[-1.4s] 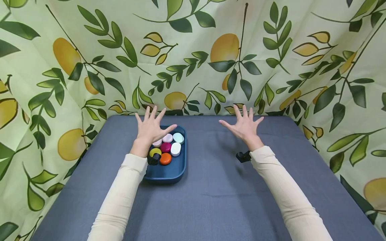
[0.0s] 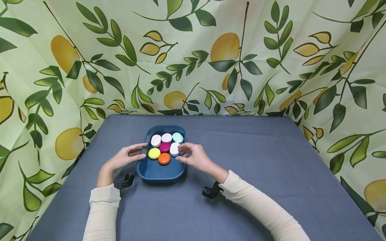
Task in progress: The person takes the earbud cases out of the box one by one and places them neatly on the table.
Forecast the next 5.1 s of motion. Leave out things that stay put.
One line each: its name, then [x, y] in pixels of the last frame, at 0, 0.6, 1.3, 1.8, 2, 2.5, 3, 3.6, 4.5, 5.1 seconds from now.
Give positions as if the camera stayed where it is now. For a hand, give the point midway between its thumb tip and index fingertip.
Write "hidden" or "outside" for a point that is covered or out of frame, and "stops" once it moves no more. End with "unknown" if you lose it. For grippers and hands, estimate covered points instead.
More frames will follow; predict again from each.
orange earbud case: [164, 159] [164, 159] [162, 160] [162, 159] [163, 156] [180, 139] [197, 136] [196, 138] stops
right hand: [178, 154] [162, 159] [163, 162] [161, 161] [162, 157] [182, 139] [198, 136] [197, 139] [196, 132] [172, 132]

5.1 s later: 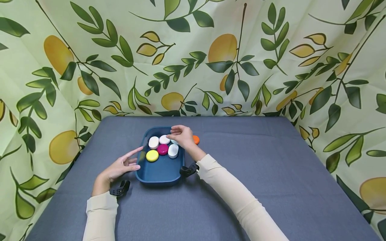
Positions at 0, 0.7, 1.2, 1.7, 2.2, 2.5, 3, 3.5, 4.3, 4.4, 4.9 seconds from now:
pale pink oblong earbud case: [154, 143] [154, 143] [156, 143] [155, 143] [156, 142] [157, 139] [163, 136] [179, 134] [195, 147] [195, 149] [195, 151]
right hand: [170, 133] [155, 140] [155, 141] [155, 143] [155, 142] [156, 139] [162, 136] [179, 133] [196, 147] [196, 149] [196, 153]

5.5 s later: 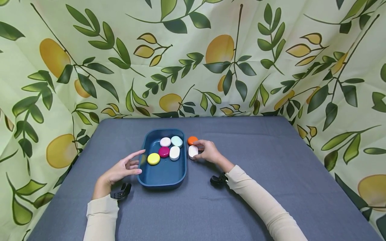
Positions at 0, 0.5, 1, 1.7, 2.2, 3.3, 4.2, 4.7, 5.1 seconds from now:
yellow earbud case: [154, 159] [154, 159] [154, 159] [154, 159] [153, 159] [157, 149] [180, 149] [192, 153] [194, 165]
right hand: [195, 152] [186, 145] [164, 142] [150, 152] [151, 159] [156, 149] [181, 149] [192, 155] [195, 167]

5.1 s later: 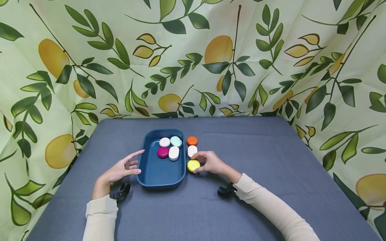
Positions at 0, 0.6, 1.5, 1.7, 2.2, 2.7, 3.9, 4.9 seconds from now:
right hand: [194, 167] [194, 170] [188, 153] [182, 149] [166, 142] [161, 138] [159, 143] [158, 143]

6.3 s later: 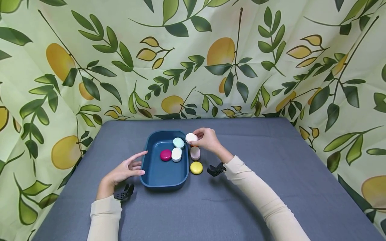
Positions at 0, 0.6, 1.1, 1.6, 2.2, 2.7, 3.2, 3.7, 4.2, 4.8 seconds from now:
pale pink round earbud case: [191, 138] [204, 141] stops
right hand: [193, 139] [206, 142] [209, 143] [208, 143] [208, 136] [195, 134] [173, 134] [158, 145] [162, 153] [163, 155]

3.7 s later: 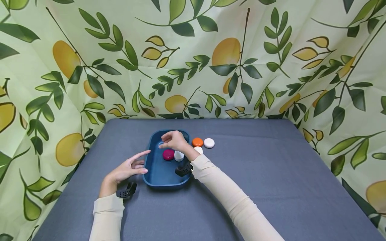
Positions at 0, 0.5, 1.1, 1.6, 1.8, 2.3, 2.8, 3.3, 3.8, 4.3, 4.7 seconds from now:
magenta earbud case: [168, 155] [168, 155] [168, 154] [166, 150] [166, 148] [168, 146] [183, 145] [198, 145] [209, 148] [210, 152] [210, 153]
right hand: [161, 144] [165, 153] [166, 154] [165, 151] [165, 149] [168, 147] [183, 145] [199, 146] [209, 149] [211, 153] [210, 154]

